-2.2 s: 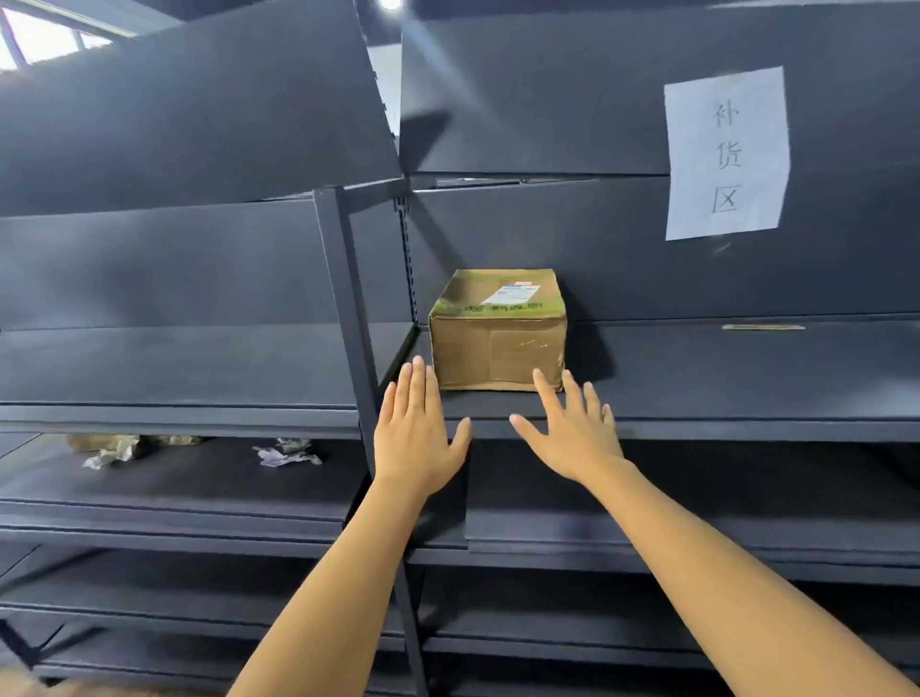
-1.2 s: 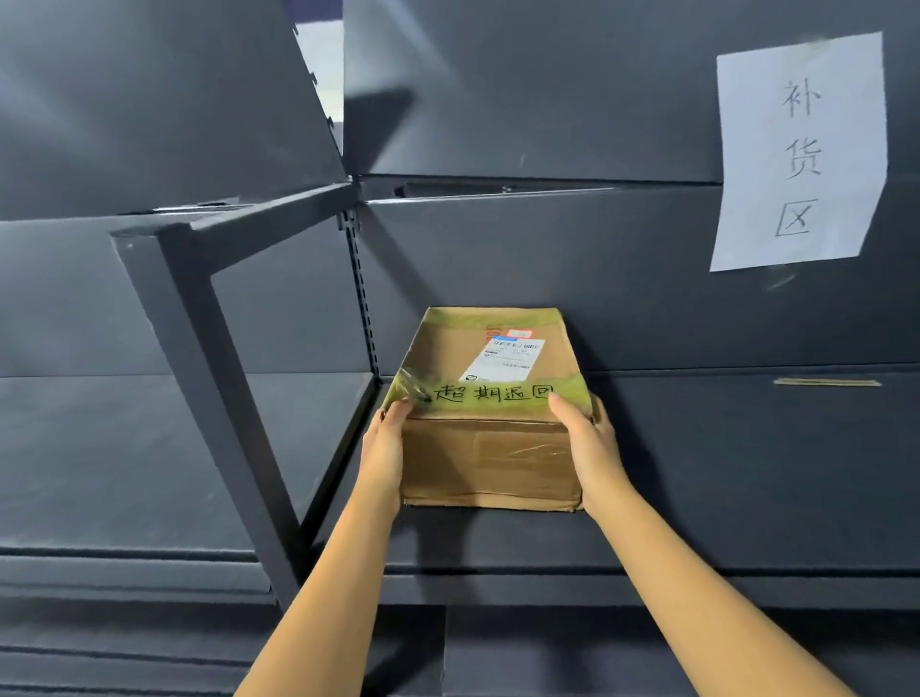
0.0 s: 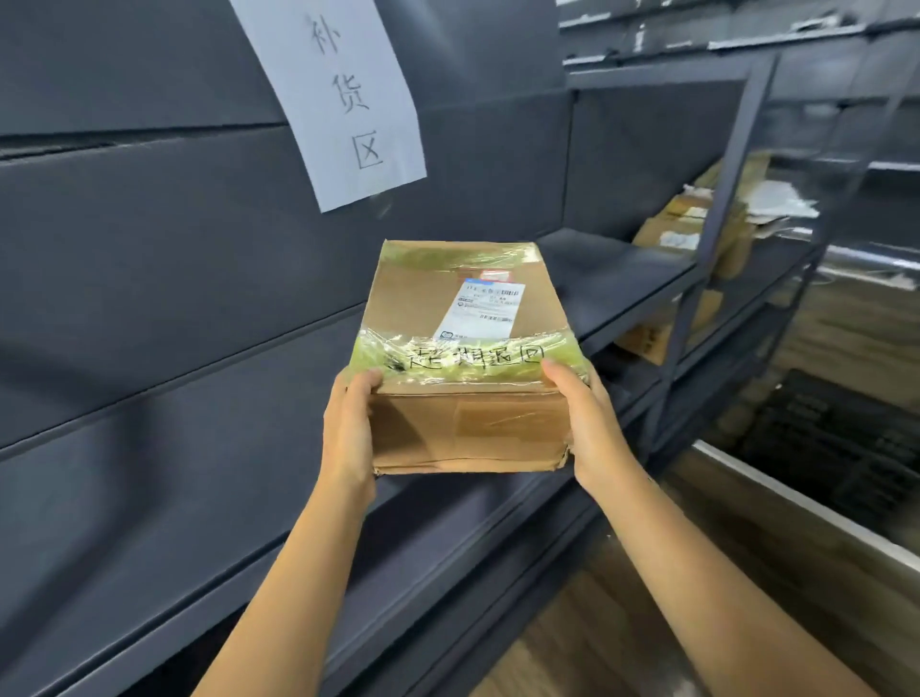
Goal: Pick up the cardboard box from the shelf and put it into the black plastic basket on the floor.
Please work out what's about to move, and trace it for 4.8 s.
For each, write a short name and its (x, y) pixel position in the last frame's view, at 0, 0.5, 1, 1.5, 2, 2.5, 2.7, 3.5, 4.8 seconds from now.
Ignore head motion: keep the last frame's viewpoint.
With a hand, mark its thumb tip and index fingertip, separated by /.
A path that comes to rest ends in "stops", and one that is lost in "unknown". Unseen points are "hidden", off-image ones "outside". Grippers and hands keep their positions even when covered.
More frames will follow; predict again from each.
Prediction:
cardboard box with yellow-green tape and handwriting: (466, 352) (868, 344) outside outside outside (918, 211) (870, 198) (753, 186) (760, 152)
left hand: (376, 371)/(388, 368) (755, 349)/(750, 341) (865, 339)/(865, 334) (860, 267)/(843, 271) (847, 254)/(852, 246) (855, 234)/(853, 228) (809, 232)/(800, 224) (736, 231)/(700, 235) (778, 183)/(744, 172)
right hand: (542, 359)/(542, 348) outside outside outside outside outside (908, 211)/(879, 216) (798, 188)/(755, 199) (765, 202)/(752, 181)

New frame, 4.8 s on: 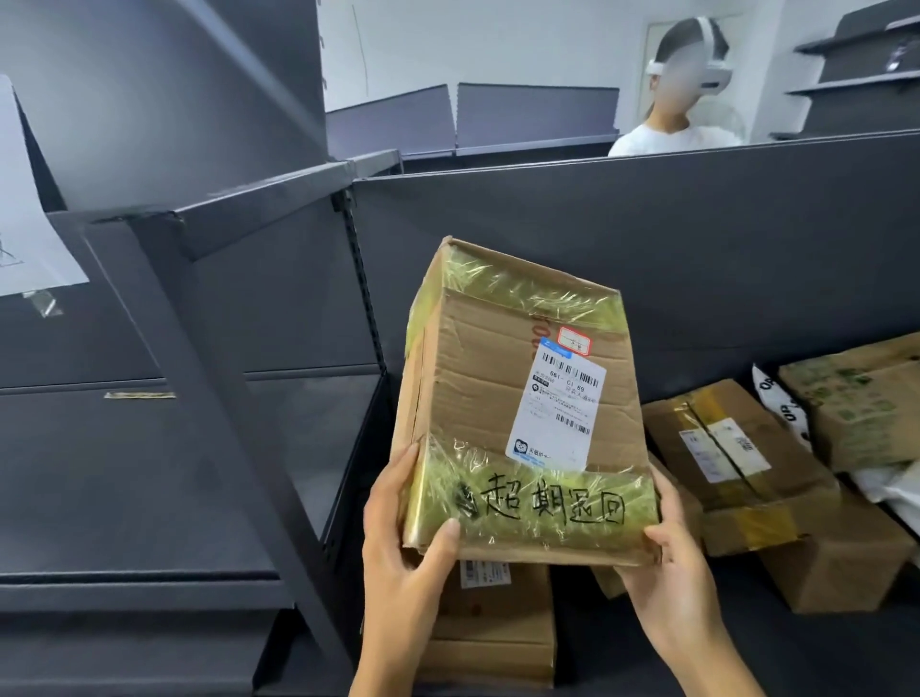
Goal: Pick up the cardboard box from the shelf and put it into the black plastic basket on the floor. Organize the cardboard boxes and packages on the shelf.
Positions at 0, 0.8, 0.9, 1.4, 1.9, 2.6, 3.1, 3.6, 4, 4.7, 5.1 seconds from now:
cardboard box with yellow-green tape and handwriting: (523, 410) (768, 507) (839, 562) outside outside outside outside outside outside hidden hidden
left hand: (462, 524)/(424, 446) (639, 587)/(640, 500) (712, 634)/(719, 542) outside outside outside outside outside outside outside/(683, 622) (556, 601)/(517, 547)
right hand: (639, 526)/(622, 457) outside outside unknown

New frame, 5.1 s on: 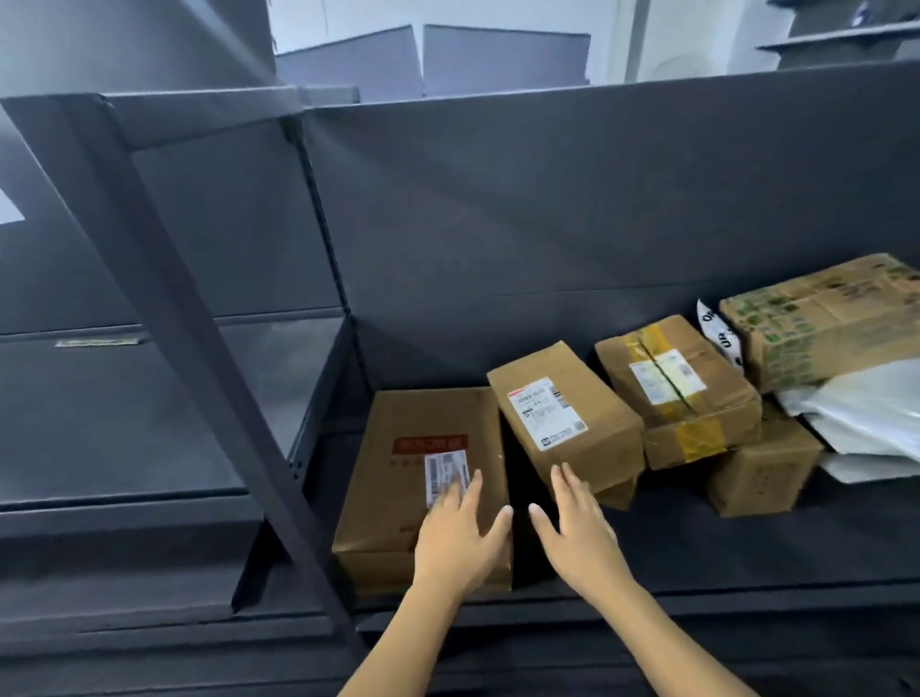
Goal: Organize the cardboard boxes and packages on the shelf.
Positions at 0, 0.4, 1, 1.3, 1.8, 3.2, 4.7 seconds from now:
plain brown box with red-topped white label: (566, 418) (566, 418) (562, 423) (563, 421) (520, 377) (517, 339) (397, 399)
left hand: (507, 501)/(474, 461) (495, 491)/(474, 454) (541, 439)/(511, 421) (548, 445)/(511, 427) (476, 411)/(463, 400) (475, 391)/(450, 353) (356, 423)/(345, 408)
right hand: (530, 498)/(556, 457) (521, 481)/(566, 446) (580, 423)/(638, 404) (582, 431)/(619, 419) (539, 422)/(562, 392) (553, 401)/(586, 347) (421, 408)/(447, 374)

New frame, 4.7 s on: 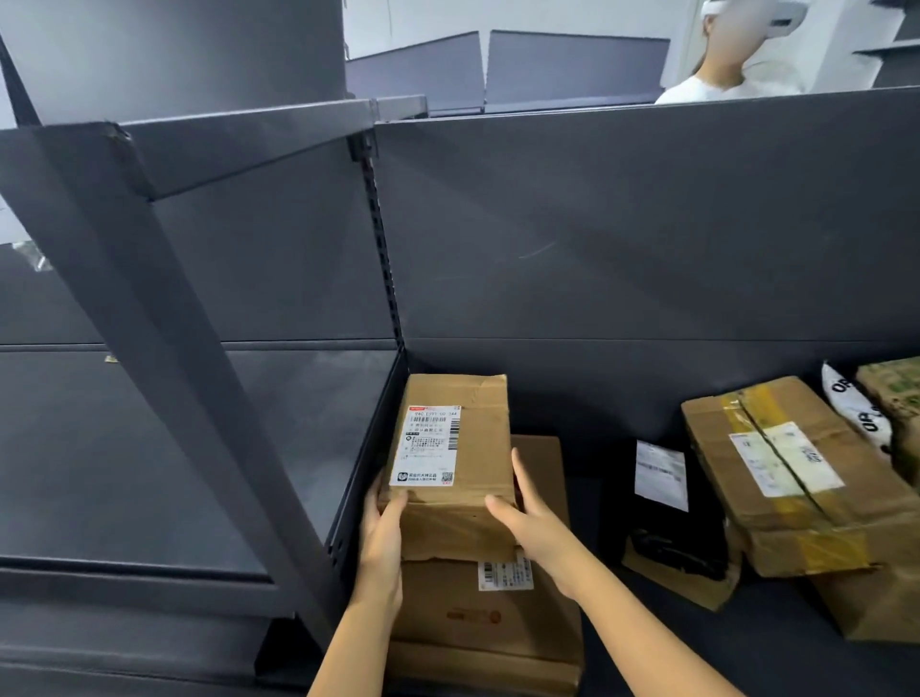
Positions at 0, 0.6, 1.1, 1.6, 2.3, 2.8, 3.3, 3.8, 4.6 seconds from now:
black plastic package with white label: (676, 506) (676, 506) (676, 506) (676, 506) (681, 509) (638, 493) (637, 466) (596, 499) (559, 498)
left hand: (405, 489)/(393, 466) (406, 475)/(386, 496) (394, 495)/(391, 510) (430, 526)/(397, 535) (468, 558)/(413, 555) (623, 558)/(623, 539) (567, 511)/(576, 489) (556, 532)/(542, 501) (560, 586)/(536, 540)
right hand: (486, 486)/(516, 440) (469, 488)/(502, 458) (549, 578)/(550, 567) (606, 562)/(617, 543) (693, 545)/(693, 550) (657, 531)/(649, 512) (645, 539)/(646, 505) (622, 533)/(630, 519) (571, 561)/(571, 507)

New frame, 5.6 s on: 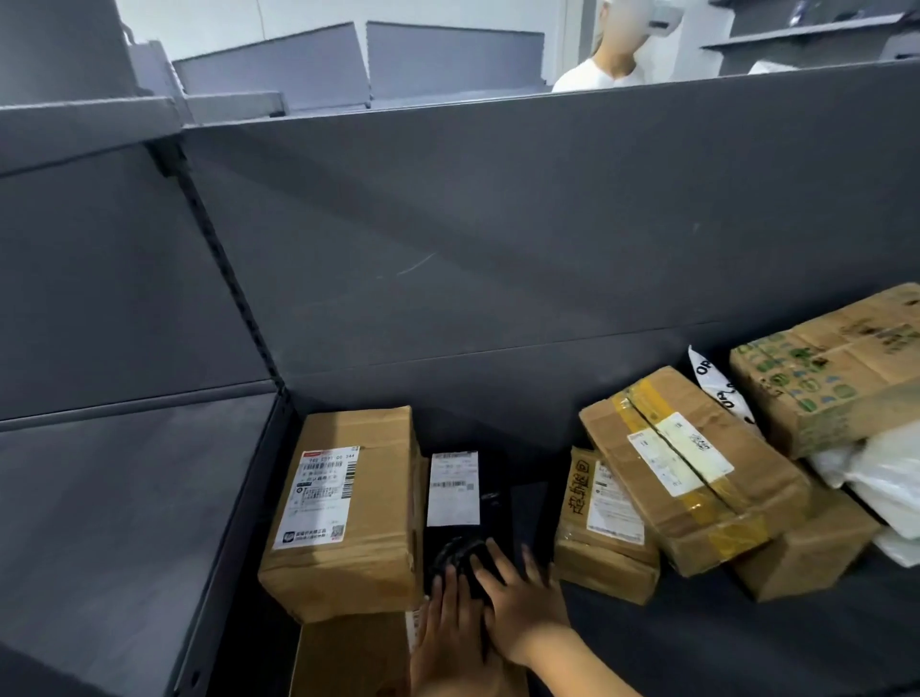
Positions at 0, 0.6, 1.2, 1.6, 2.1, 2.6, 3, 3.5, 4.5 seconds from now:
cardboard box with yellow tape along its seam: (693, 469) (689, 469) (670, 475) (591, 472) (560, 515) (605, 478) (612, 473) (577, 479) (340, 463)
left hand: (481, 603)/(460, 551) (496, 603)/(473, 557) (530, 580)/(473, 529) (583, 564)/(533, 497) (512, 625)/(541, 561) (541, 541)/(490, 462) (658, 646)/(518, 454) (479, 527)/(501, 494) (270, 524)/(217, 500)
right hand: (484, 591)/(472, 547) (705, 519)/(730, 565) (684, 517)/(683, 531) (639, 605)/(616, 520) outside/(668, 539) (731, 548)/(698, 489) (734, 579)/(664, 534) (714, 535)/(671, 481) (395, 467)/(401, 452)

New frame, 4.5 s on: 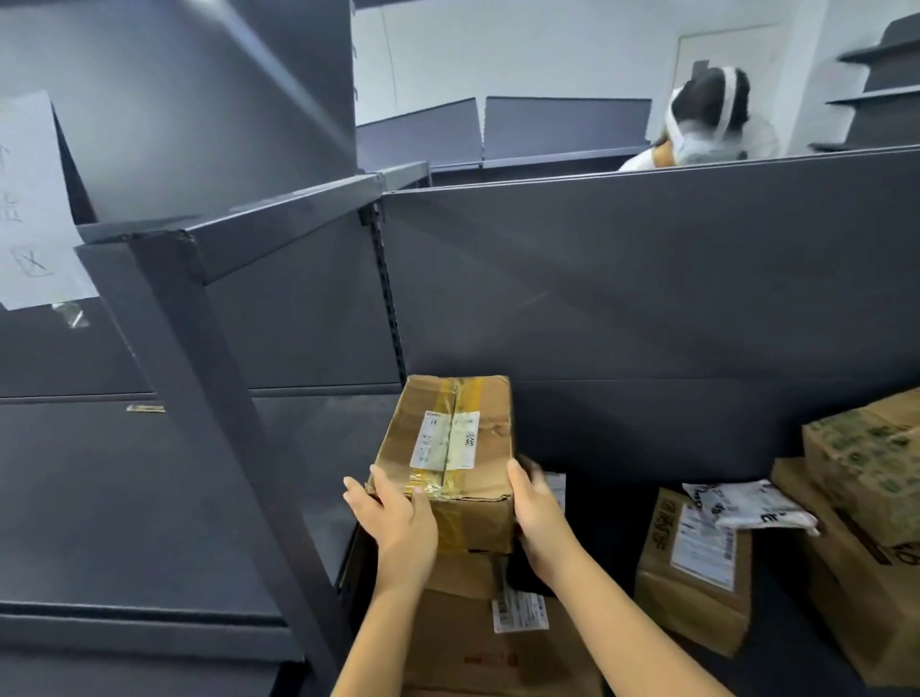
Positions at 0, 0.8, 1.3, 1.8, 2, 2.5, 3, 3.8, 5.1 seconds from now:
cardboard box with yellow tape along its seam: (450, 457) (428, 453) stops
small cardboard box with black handwriting and label: (696, 565) (696, 565) (696, 565) (734, 457) (740, 458) (863, 473) outside (900, 496) hidden
left hand: (409, 483)/(371, 461) (653, 514)/(616, 455) (689, 565)/(639, 521) (686, 565)/(657, 562) (675, 558)/(655, 539) (674, 537)/(643, 499) (706, 567)/(655, 486) (574, 463)/(586, 431) (646, 537)/(641, 484)
right hand: (505, 457)/(507, 450) (716, 533)/(703, 522) (773, 584)/(761, 577) (737, 579)/(732, 568) (744, 579)/(745, 583) (742, 598)/(765, 570) (828, 550)/(815, 460) (850, 560)/(816, 463) (913, 618)/(874, 557)

